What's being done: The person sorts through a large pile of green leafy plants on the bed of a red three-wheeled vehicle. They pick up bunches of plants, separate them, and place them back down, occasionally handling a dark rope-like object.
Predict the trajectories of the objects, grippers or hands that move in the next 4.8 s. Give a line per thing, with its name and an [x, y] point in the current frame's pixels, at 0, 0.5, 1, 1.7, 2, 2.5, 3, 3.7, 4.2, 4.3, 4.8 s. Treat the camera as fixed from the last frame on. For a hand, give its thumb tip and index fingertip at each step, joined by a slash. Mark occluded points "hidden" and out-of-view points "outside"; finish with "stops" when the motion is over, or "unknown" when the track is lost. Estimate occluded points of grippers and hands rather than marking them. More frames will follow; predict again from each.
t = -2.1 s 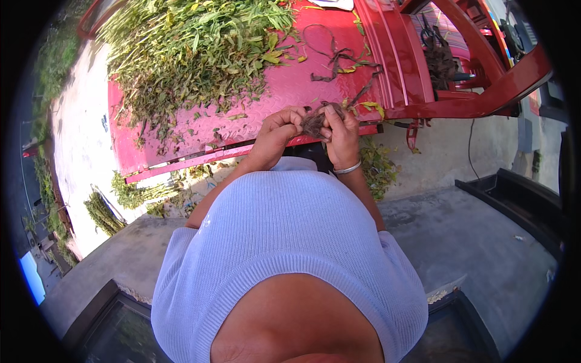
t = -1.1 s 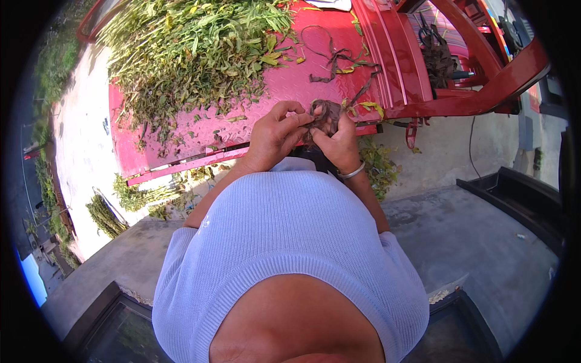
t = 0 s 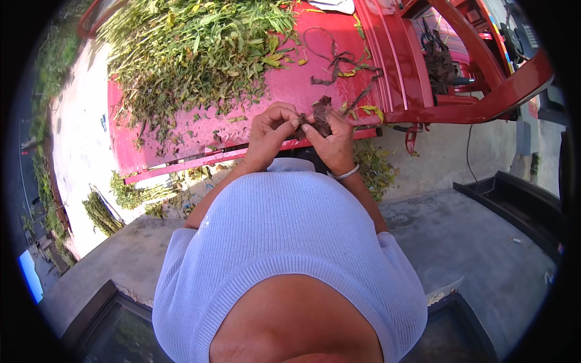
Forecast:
dark brown cloth strip: [317, 119] [312, 130] [314, 127] [320, 124] [313, 126] [306, 132] [290, 116] [276, 111] [292, 117] [291, 121] [291, 127]
left hand: [295, 121]/[297, 122] [276, 124]/[286, 122] [265, 119]/[280, 115] [252, 119]/[258, 111] [279, 131]/[274, 125] [284, 153]/[287, 150] [245, 107]/[251, 116] [186, 97]/[188, 105] [274, 98]/[272, 95] [276, 96]/[270, 92] [204, 83]/[198, 91]
right hand: [306, 127]/[313, 119] [322, 121]/[325, 119] [346, 111]/[347, 109] [423, 131]/[414, 131] [337, 117]/[335, 103] [311, 108]/[314, 103] [319, 107]/[323, 103] [401, 107]/[402, 110] [292, 133]/[300, 116] [289, 136]/[294, 123] [335, 145]/[350, 149]

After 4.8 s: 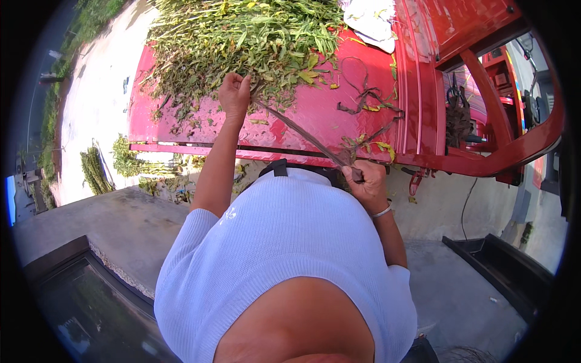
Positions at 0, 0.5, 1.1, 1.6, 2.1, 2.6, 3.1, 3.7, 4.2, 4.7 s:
dark brown cloth strip: [313, 142] [436, 156] [398, 84] [341, 98] [399, 127] [340, 146] [342, 133] [325, 121] [297, 126] [291, 120]
left hand: [241, 78]/[234, 83] [168, 199]/[173, 206] [228, 218]/[225, 219] [304, 94]/[302, 58] [241, 90]/[243, 96] [324, 109]/[342, 129] [297, 79]/[311, 91] [256, 81]/[275, 87] [282, 89]/[293, 107] [285, 90]/[293, 110]
right hand: [351, 167]/[362, 174] [454, 140]/[446, 149] [403, 69]/[392, 57] [342, 91]/[336, 95] [428, 125]/[417, 115] [350, 156]/[346, 156] [390, 161]/[389, 151] [398, 161]/[396, 159] [310, 139]/[309, 128] [293, 136]/[291, 132]

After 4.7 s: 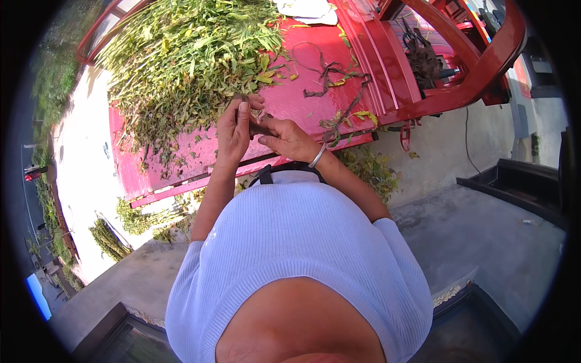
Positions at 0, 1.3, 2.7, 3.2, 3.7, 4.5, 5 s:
dark brown cloth strip: [255, 126] [283, 126] [156, 142] [153, 92] [318, 27] [177, 143] [149, 152]
left hand: [237, 101]/[253, 115] [221, 89]/[226, 108] [96, 145]/[101, 147] [116, 82]/[127, 75] [275, 16]/[291, 24] [168, 133]/[175, 122] [187, 163]/[194, 159]
right hand: [263, 139]/[260, 137] [332, 151]/[329, 154] [392, 220]/[392, 221] [383, 215]/[383, 212] [340, 110]/[344, 93] [348, 88]/[347, 74] [193, 124]/[191, 129]

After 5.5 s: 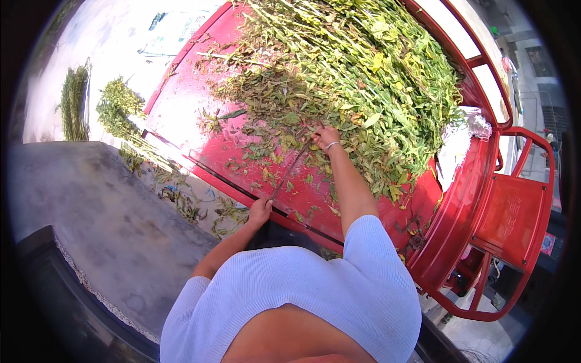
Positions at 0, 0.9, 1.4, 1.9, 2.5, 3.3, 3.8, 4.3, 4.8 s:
small bunch of green stalks: hidden hidden hidden hidden [323, 57] [308, 66] [307, 68] [335, 112] [314, 127]
left hand: [271, 201]/[270, 203] [261, 217]/[258, 212] [264, 218]/[264, 215] [247, 212]/[246, 210] [270, 80]/[272, 81] [274, 52]/[282, 54] [308, 61]/[315, 55] [325, 104]/[334, 98] [282, 100]/[281, 103]
right hand: [316, 128]/[316, 127] [310, 135]/[314, 132] [313, 133]/[318, 129] [323, 115]/[329, 109] [352, 64]/[360, 50] [346, 78]/[353, 75] [346, 78]/[351, 72] [372, 128]/[375, 114] [368, 167]/[366, 152]

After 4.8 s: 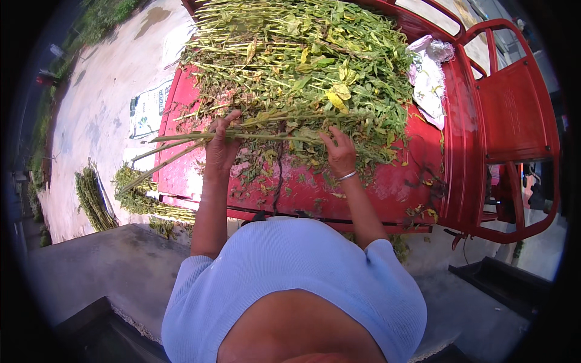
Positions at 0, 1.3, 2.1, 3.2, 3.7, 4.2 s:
small bunch of green stalks: [263, 132] [274, 174] [275, 181] stops
thick bunch of leafy green stalks: hidden hidden hidden [256, 90] [259, 83] [240, 87]
left hand: [220, 126]/[225, 128] [250, 160]/[263, 159] [244, 165]/[252, 172] [233, 138]/[234, 138] [247, 73]/[245, 82] [243, 82]/[246, 80]
right hand: [336, 143]/[325, 132] [319, 186]/[311, 171] [305, 192]/[301, 177] [314, 106]/[315, 94] [305, 88]/[305, 68] [273, 92]/[274, 68]

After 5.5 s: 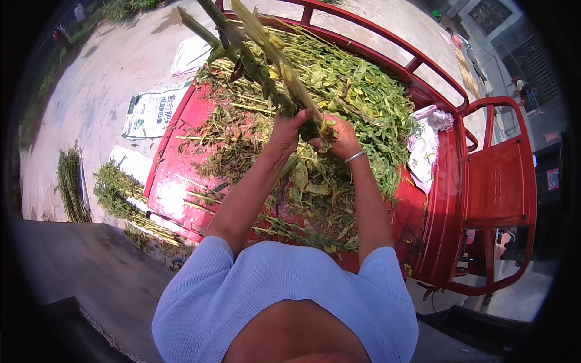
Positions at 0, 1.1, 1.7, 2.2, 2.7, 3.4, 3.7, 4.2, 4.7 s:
thick bunch of leafy green stalks: [289, 102] [302, 151] [298, 159] [297, 179] [297, 180] [300, 175] [308, 176] [314, 178] [300, 199]
left hand: [310, 108]/[306, 96] [303, 143]/[307, 142] [316, 176]/[311, 154] [308, 181]/[309, 171] [315, 183]/[314, 171] [302, 171]/[303, 166] [290, 150]/[292, 151] [299, 151]/[298, 151] [269, 172]/[272, 173]
right hand: [313, 141]/[319, 117] [333, 167]/[324, 159] [321, 179]/[320, 165] [318, 196]/[320, 189] [307, 182]/[317, 179] [319, 219]/[320, 212] [327, 249]/[340, 237] [307, 215]/[300, 220] [375, 247]/[355, 227]

